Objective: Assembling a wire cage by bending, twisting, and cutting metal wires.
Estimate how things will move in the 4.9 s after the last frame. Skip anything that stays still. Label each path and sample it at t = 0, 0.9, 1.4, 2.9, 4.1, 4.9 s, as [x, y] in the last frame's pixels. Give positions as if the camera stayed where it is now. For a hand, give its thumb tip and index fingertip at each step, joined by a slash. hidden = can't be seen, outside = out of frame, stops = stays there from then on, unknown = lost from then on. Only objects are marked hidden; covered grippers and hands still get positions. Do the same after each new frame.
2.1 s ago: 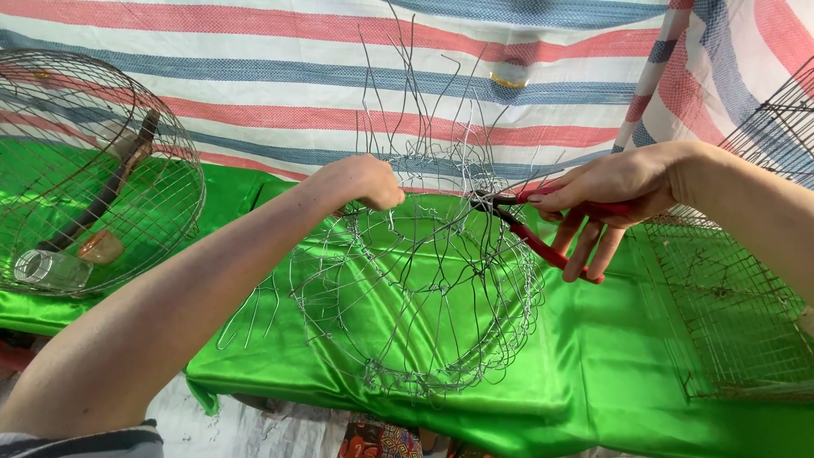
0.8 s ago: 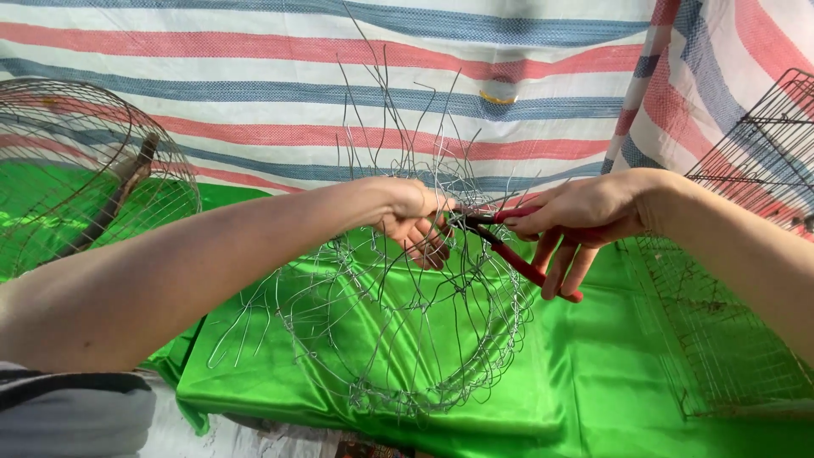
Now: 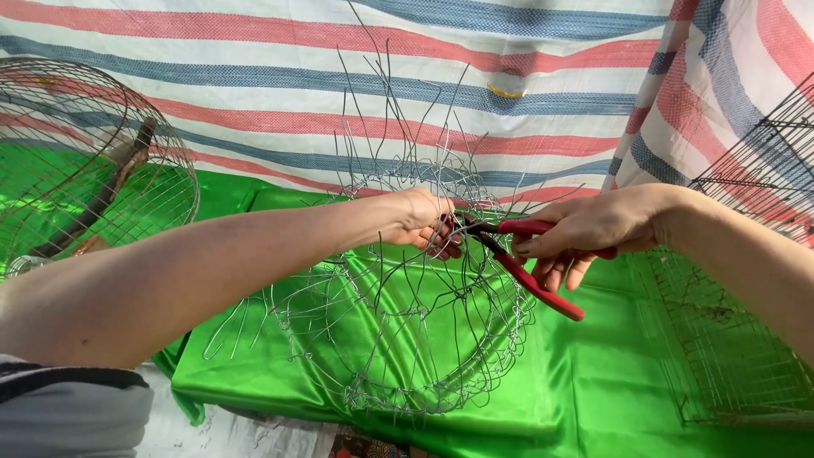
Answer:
red-handled cutting pliers: [513, 246] [511, 246] [511, 246] [510, 259] [509, 264] [504, 268]
left hand: [450, 207]/[470, 209] [454, 209]/[461, 220] [452, 213]/[458, 226] [454, 207]/[460, 228] [447, 219]/[451, 225] [450, 221]/[451, 230]
right hand: [518, 254]/[525, 272] [510, 249]/[494, 255] [515, 246]/[489, 249] [491, 262]/[513, 289] [498, 266]/[498, 282] [496, 275]/[510, 289]

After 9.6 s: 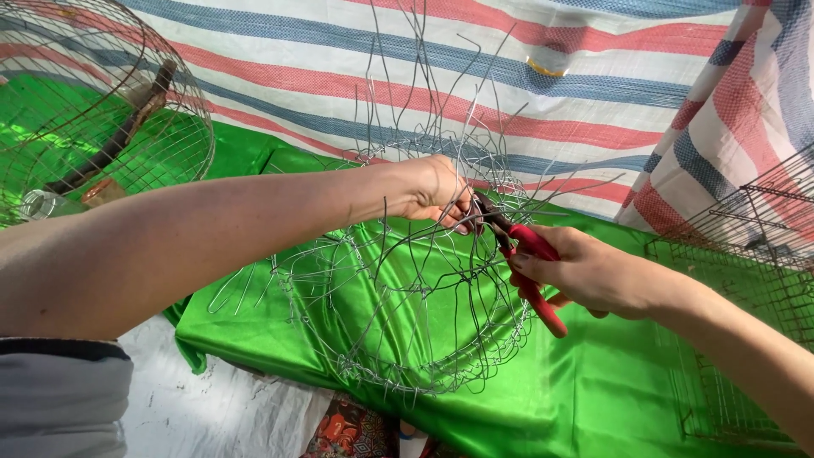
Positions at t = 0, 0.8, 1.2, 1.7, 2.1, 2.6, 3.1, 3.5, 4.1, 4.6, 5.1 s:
red-handled cutting pliers: [524, 254] [522, 254] [520, 256] [515, 256] [570, 279] [653, 328] [613, 341] [629, 351] stops
left hand: [471, 203]/[473, 210] [480, 200]/[476, 208] [472, 199]/[469, 208] [469, 196]/[468, 207] [457, 191]/[467, 204] [364, 95]/[367, 98] [281, 155]/[291, 142] [277, 187]/[291, 181] [320, 275]/[318, 265] [431, 187]/[422, 197] [432, 244]/[435, 237]
right hand: [522, 267]/[516, 275] [521, 261]/[516, 281] [517, 264]/[516, 283] [511, 263]/[511, 278] [578, 293]/[570, 314] [636, 337]/[654, 339] [598, 342]/[628, 335] [566, 268]/[556, 251] [501, 274]/[475, 231] [471, 281]/[459, 263] [473, 282]/[464, 263]

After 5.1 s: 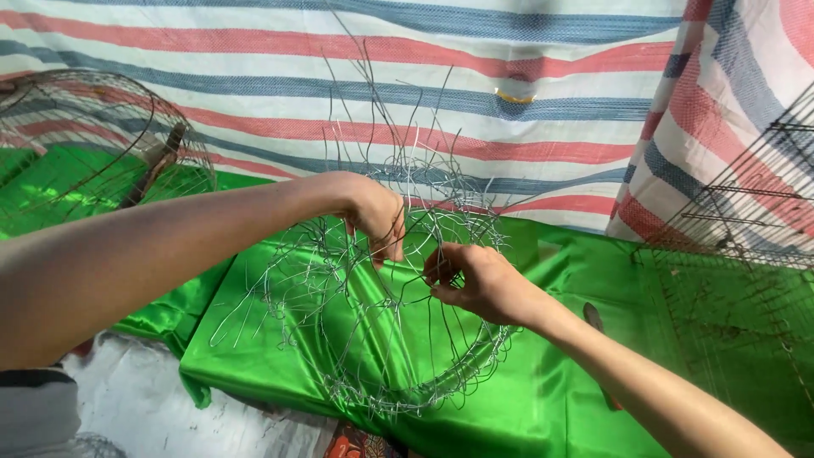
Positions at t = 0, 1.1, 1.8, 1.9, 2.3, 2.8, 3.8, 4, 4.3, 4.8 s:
left hand: [394, 262]/[398, 256] [392, 260]/[408, 255] [395, 265]/[407, 260] [397, 265]/[407, 256] [414, 257]/[420, 261] [427, 275]/[425, 269] [396, 274]/[404, 257] [401, 268]/[409, 254] [406, 264]/[404, 255] [403, 253]/[403, 254]
right hand: [432, 295]/[424, 278] [415, 287]/[426, 280] [419, 290]/[426, 281] [424, 296]/[420, 280] [439, 296]/[428, 268] [443, 292]/[437, 262] [413, 289]/[417, 257] [416, 287]/[412, 266] [420, 289]/[412, 273] [418, 294]/[410, 274]

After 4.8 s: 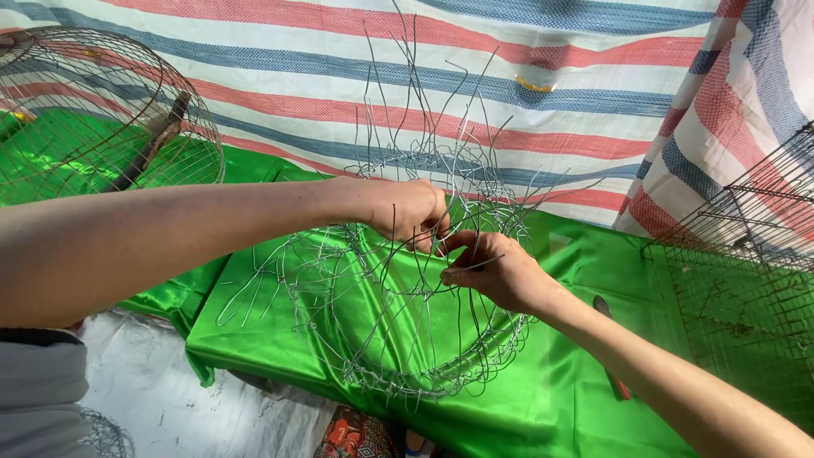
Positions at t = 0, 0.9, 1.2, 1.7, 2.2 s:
left hand: [429, 239]/[429, 239] [443, 249]/[430, 246] [437, 259]/[416, 265] [432, 265]/[423, 272] [438, 256]/[437, 255]
right hand: [446, 280]/[438, 260] [437, 284]/[431, 279] [438, 284]/[433, 283] [441, 280]/[439, 290] [439, 270]/[437, 273]

